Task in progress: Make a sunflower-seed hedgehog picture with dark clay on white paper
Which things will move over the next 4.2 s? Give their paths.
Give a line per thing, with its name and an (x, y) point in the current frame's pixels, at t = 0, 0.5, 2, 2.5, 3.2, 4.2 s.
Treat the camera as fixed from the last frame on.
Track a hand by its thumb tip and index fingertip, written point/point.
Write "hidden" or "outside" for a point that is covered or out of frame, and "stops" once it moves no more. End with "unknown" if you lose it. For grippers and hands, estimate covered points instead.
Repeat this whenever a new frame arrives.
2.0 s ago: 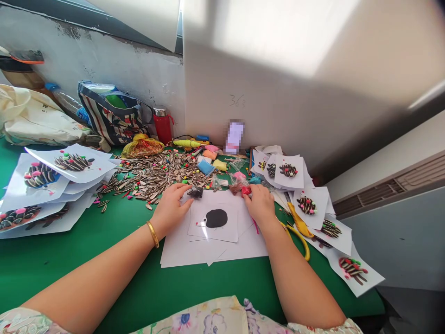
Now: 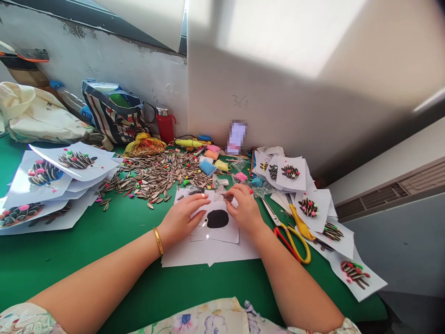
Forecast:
clear packet of brown clay: (227, 197) (218, 213) (212, 222) (213, 226) (213, 224) (229, 192)
left hand: (203, 211)/(211, 203) (206, 211)/(209, 208) (207, 221)/(214, 217) (208, 223)/(213, 219) (208, 223)/(215, 219) (205, 206)/(207, 204)
right hand: (230, 201)/(225, 197) (217, 216)/(213, 208) (211, 224)/(205, 223) (211, 222)/(209, 234) (211, 222)/(210, 232) (230, 198)/(228, 187)

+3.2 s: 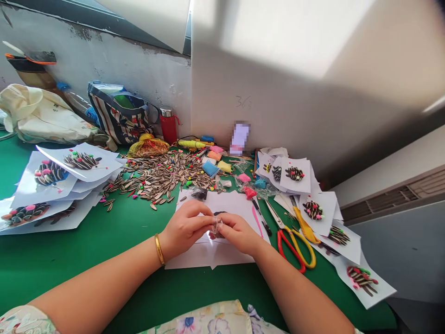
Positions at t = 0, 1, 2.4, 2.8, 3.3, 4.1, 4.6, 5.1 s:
clear packet of brown clay: (217, 226) (233, 194) (216, 220) (214, 219) (216, 223) (237, 193) stops
left hand: (212, 226)/(219, 222) (209, 208)/(211, 206) (212, 219)/(213, 216) (209, 216)/(210, 216) (213, 223)/(215, 222) (204, 203)/(202, 213) (209, 208)/(206, 208) (208, 207)/(207, 204)
right hand: (215, 225)/(214, 234) (233, 200)/(231, 188) (217, 220)/(216, 215) (219, 217)/(218, 212) (217, 220)/(218, 217) (238, 206)/(232, 205) (240, 211)/(238, 214) (241, 213)/(240, 216)

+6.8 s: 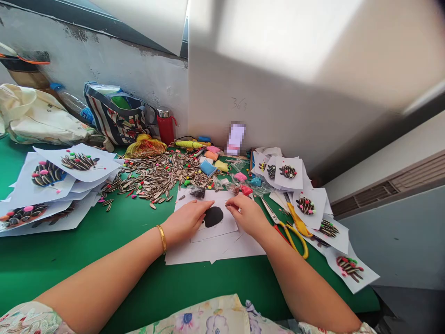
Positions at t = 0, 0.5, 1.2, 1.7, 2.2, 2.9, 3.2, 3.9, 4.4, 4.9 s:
right hand: (230, 207)/(226, 206) (231, 209)/(223, 205) (237, 212)/(228, 200) (232, 212)/(222, 201) (233, 212)/(223, 204) (231, 212)/(224, 206) (231, 214)/(222, 203) (236, 213)/(227, 205) stops

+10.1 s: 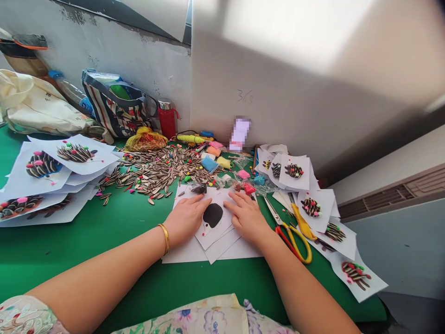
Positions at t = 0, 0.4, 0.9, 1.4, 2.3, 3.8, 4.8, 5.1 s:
right hand: (235, 215)/(223, 204) (234, 214)/(224, 203) (234, 213)/(223, 205) (231, 212)/(222, 203) (236, 212)/(226, 201) (223, 200)/(221, 199) (233, 206)/(222, 196) (229, 207)/(219, 201)

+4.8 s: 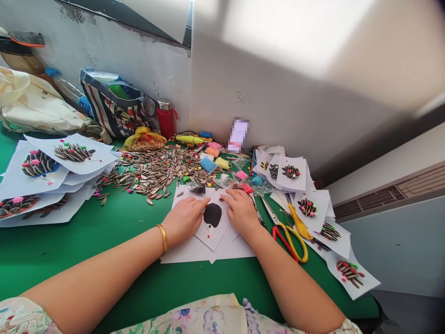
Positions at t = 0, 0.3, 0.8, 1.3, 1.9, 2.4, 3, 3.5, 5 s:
pink plastic sculpting tool: hidden hidden hidden hidden hidden hidden hidden (253, 215) (230, 204)
right hand: (231, 206)/(220, 197) (228, 207)/(218, 202) (232, 206)/(222, 194) (229, 209)/(218, 201) (232, 208)/(221, 200) (234, 206)/(223, 197) (231, 210)/(220, 197) (279, 193)/(272, 189) (232, 207)/(227, 199)

